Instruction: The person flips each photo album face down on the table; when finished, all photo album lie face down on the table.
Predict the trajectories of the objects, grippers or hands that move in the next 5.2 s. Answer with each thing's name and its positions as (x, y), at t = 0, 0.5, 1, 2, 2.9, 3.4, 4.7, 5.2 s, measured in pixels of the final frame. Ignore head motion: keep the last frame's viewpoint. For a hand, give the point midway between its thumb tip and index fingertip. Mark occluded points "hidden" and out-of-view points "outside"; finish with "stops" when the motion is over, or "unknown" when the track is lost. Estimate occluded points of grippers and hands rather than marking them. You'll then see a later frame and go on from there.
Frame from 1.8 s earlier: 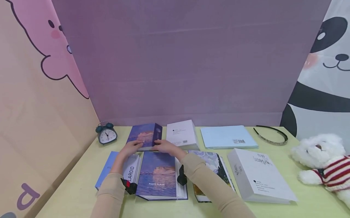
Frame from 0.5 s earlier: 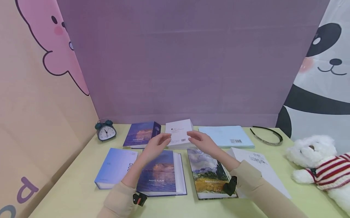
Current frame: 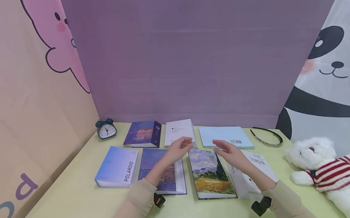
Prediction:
thick white photo album: (254, 173) (254, 173) (254, 173) (254, 173) (251, 173) (249, 171) (247, 162) (250, 161)
left hand: (199, 141) (220, 157) (215, 181) (243, 171) (241, 175) (240, 170) (243, 156) (246, 154)
right hand: (218, 144) (235, 153) (244, 164) (256, 178) (254, 180) (256, 176) (257, 159) (265, 154)

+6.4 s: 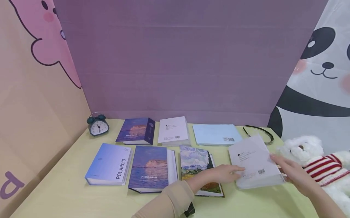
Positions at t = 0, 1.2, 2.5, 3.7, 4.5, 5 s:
thick white photo album: (255, 163) (250, 168) stops
left hand: (248, 170) (239, 172) (233, 167) (188, 154) (190, 160) (191, 161)

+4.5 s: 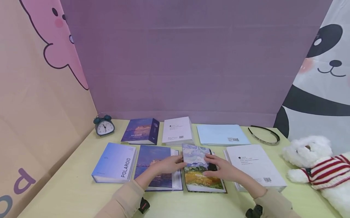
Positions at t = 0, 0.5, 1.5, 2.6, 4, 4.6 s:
wheat field painting photo album: (203, 168) (203, 169) (198, 162) (198, 158) (206, 164) (207, 167)
left hand: (193, 160) (194, 161) (193, 148) (198, 149) (198, 164) (197, 163)
right hand: (210, 163) (212, 165) (202, 154) (210, 149) (224, 158) (222, 161)

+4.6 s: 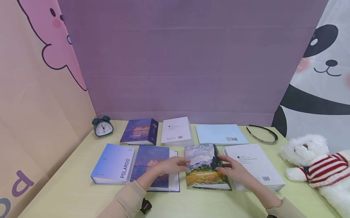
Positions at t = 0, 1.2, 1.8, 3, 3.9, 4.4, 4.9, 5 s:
left hand: (197, 163) (197, 163) (188, 154) (149, 153) (148, 158) (147, 155) (148, 150) (147, 149)
right hand: (221, 160) (220, 160) (211, 154) (174, 162) (172, 169) (172, 166) (166, 164) (164, 163)

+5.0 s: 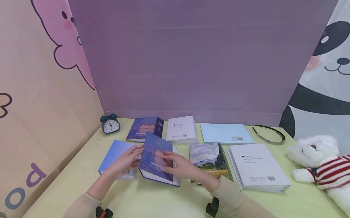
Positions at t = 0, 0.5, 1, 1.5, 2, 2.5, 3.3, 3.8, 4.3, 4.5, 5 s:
large purple seascape photo album: (159, 160) (156, 159) (152, 156) (154, 155) (157, 156) (164, 156) (162, 165) stops
left hand: (152, 147) (151, 142) (152, 141) (155, 141) (158, 145) (164, 149) (165, 160) stops
right hand: (169, 160) (164, 154) (161, 147) (164, 147) (171, 144) (175, 145) (180, 156) (181, 160) stops

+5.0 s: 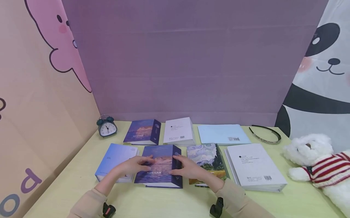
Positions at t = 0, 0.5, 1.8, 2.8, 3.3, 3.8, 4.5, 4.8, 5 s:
blue Polaroid photo album: (116, 163) (116, 163) (117, 163) (114, 159) (114, 157) (116, 155) (121, 154) (123, 155) (126, 155)
left hand: (161, 162) (156, 156) (118, 152) (115, 149) (113, 143) (118, 145) (125, 149) (127, 151) (128, 152)
right hand: (178, 161) (173, 158) (135, 162) (127, 161) (124, 154) (125, 149) (132, 149) (134, 147) (135, 147)

